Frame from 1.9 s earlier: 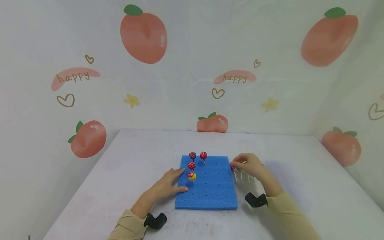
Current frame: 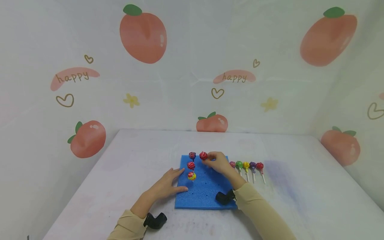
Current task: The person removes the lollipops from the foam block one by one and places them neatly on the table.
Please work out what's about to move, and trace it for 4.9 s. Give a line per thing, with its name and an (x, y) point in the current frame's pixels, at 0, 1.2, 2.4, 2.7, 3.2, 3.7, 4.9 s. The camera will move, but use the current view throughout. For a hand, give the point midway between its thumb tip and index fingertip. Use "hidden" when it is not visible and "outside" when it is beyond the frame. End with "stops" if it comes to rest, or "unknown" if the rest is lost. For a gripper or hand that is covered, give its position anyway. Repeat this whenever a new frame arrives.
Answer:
red lollipop: (203, 155) (212, 152) (219, 152) (220, 153) (226, 153) (230, 155) (242, 155)
right hand: (201, 161) (209, 159) (217, 160) (219, 160) (223, 161) (227, 163) (240, 163)

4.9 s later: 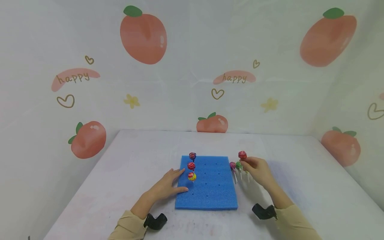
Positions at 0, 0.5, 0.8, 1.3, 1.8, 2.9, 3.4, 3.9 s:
red lollipop: (242, 155) (247, 155) (250, 156) (254, 155) (258, 156) (266, 159) (268, 160) (269, 162)
right hand: (240, 163) (245, 164) (248, 164) (253, 164) (258, 165) (266, 167) (268, 170) (269, 170)

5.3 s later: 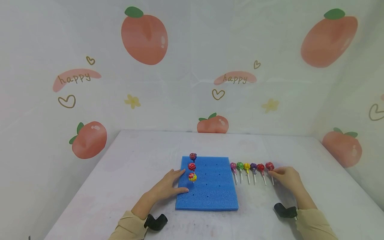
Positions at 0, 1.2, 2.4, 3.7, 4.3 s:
right hand: (271, 175) (270, 175) (271, 175) (215, 172) (193, 182)

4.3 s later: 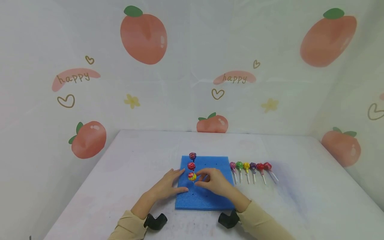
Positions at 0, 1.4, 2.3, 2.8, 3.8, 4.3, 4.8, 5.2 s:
yellow and red lollipop: (192, 177) (200, 168) (214, 164) (219, 163) (233, 160) (242, 158) (250, 158) (257, 157)
right hand: (192, 181) (196, 174) (209, 169) (215, 168) (230, 165) (239, 164) (247, 163) (253, 162)

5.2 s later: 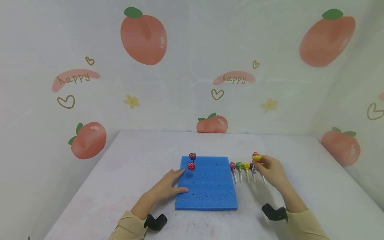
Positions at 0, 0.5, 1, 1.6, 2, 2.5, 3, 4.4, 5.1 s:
yellow and red lollipop: (257, 157) (263, 156) (270, 156) (277, 156) (281, 157) (282, 160) (280, 161) (275, 167) (275, 166)
right hand: (253, 163) (260, 162) (267, 162) (274, 161) (278, 163) (280, 166) (280, 168) (278, 174) (279, 173)

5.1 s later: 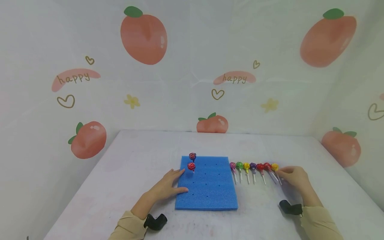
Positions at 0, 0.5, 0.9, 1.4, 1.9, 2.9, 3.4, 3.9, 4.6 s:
red lollipop: (191, 167) (191, 167) (191, 167) (191, 167) (191, 166) (196, 162) (203, 161) (209, 160) (216, 159)
right hand: (279, 173) (259, 163) (225, 165) (197, 172) (190, 172) (193, 167) (200, 167) (207, 167) (214, 166)

